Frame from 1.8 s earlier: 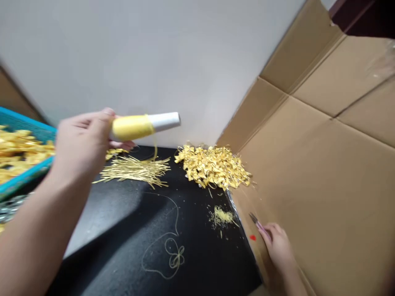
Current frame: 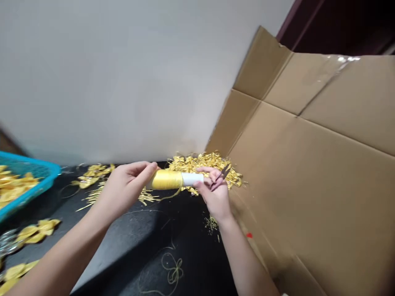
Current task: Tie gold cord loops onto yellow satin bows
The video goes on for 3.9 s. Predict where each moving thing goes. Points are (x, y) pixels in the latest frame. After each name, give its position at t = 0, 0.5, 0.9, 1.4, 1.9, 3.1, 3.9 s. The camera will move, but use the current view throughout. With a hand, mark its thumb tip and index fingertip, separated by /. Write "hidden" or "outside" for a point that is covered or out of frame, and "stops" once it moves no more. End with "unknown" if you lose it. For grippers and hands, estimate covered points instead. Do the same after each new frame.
yellow thread spool on white cone: (176, 179) (261, 188) (261, 190) (260, 195) stops
pink thread snips: (221, 176) (263, 173) (273, 179) (266, 219) (267, 222) hidden (285, 235)
length of thin gold thread: (172, 267) (172, 267) (172, 267) (172, 267) (172, 267) (181, 235) (188, 119)
left hand: (158, 166)/(156, 180) (181, 182)/(176, 176) (177, 177)/(169, 173) (162, 204)/(162, 204) (165, 209)/(159, 215) (133, 212)/(139, 207) (179, 197)/(166, 215)
right hand: (195, 181)/(207, 184) (253, 180)/(264, 181) (263, 181)/(267, 187) (266, 221)/(265, 220) (266, 221)/(267, 216) (193, 162)/(210, 175) (215, 39)/(230, 52)

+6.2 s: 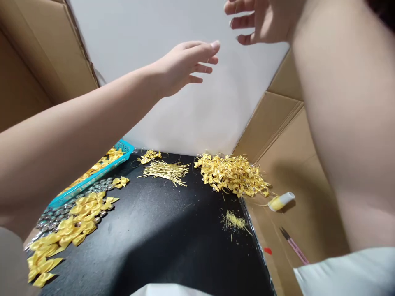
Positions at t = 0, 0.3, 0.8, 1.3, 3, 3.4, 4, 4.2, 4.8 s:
length of thin gold thread: hidden (212, 58) (208, 56) hidden hidden hidden (131, 221) (136, 216) (138, 211)
left hand: (215, 44)/(216, 55) (218, 26)/(215, 57) (210, 35)/(207, 48) (203, 82)/(197, 90) unknown
right hand: outside/(231, 10) (223, 45)/(222, 53) (212, 59)/(210, 62) (201, 79)/(203, 81) (155, 262)/(159, 258) (188, 194)/(187, 179) (184, 231)/(182, 227) (186, 224)/(185, 226) (189, 217)/(189, 223)

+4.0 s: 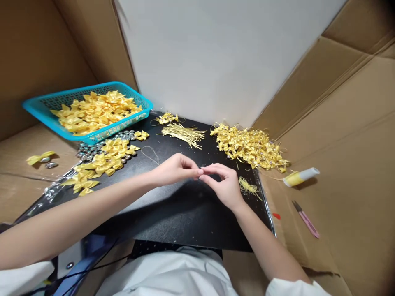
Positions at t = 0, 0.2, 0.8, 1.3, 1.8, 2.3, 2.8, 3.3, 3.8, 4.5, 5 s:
left hand: (205, 174)/(199, 180) (201, 165)/(202, 180) (203, 173)/(203, 180) (200, 176)/(201, 177) (199, 172)/(192, 180) (195, 165)/(192, 172) (194, 164)/(192, 171) (194, 165)/(192, 172) (194, 165)/(193, 171) (193, 164)/(192, 171) (189, 159)/(188, 165)
right hand: (200, 177)/(199, 173) (202, 174)/(201, 174) (204, 172)/(203, 177) (202, 175)/(202, 178) (201, 170)/(202, 166) (198, 166)/(200, 169) (199, 169)/(202, 169) (199, 166)/(201, 167) (198, 168)/(200, 171) (198, 171)/(200, 172) (197, 161)/(196, 166)

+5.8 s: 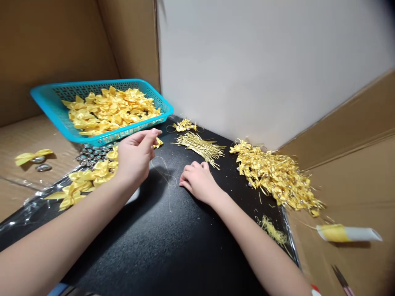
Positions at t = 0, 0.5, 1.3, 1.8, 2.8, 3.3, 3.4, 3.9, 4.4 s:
length of thin gold thread: (167, 179) (170, 182) (166, 180) (167, 199) (173, 194) stops
left hand: (158, 130)/(160, 134) (182, 151)/(180, 155) (169, 136)/(170, 139) (188, 154)/(187, 158) stops
right hand: (178, 185)/(183, 185) (189, 188)/(191, 189) (161, 218)/(164, 198) (163, 242)/(166, 227) (191, 228)/(187, 219) (177, 231)/(176, 218) (179, 232)/(177, 220) (181, 239)/(178, 222) (182, 234)/(180, 217)

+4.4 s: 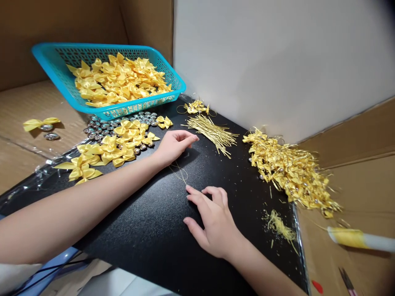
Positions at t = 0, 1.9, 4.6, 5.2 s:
length of thin gold thread: (181, 174) (189, 195) (189, 204) (173, 195)
right hand: (188, 217)/(187, 201) (207, 277)/(204, 249) unknown

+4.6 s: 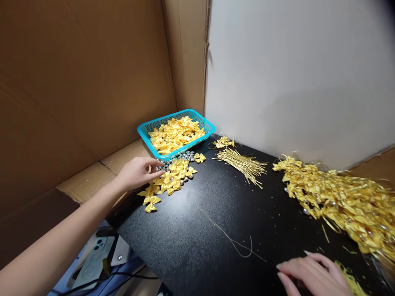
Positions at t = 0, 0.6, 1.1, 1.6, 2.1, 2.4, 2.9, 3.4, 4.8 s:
length of thin gold thread: (225, 234) (215, 218) (237, 218) (241, 240) (230, 234) (229, 233) (233, 239) (232, 238) (237, 244)
left hand: (165, 171)/(162, 170) (206, 202)/(205, 206) (221, 226)/(214, 232) (239, 219)/(240, 217) (217, 176)/(206, 188) (220, 181)/(209, 191) (222, 184)/(213, 192) (222, 185)/(213, 192) (232, 190)/(229, 191)

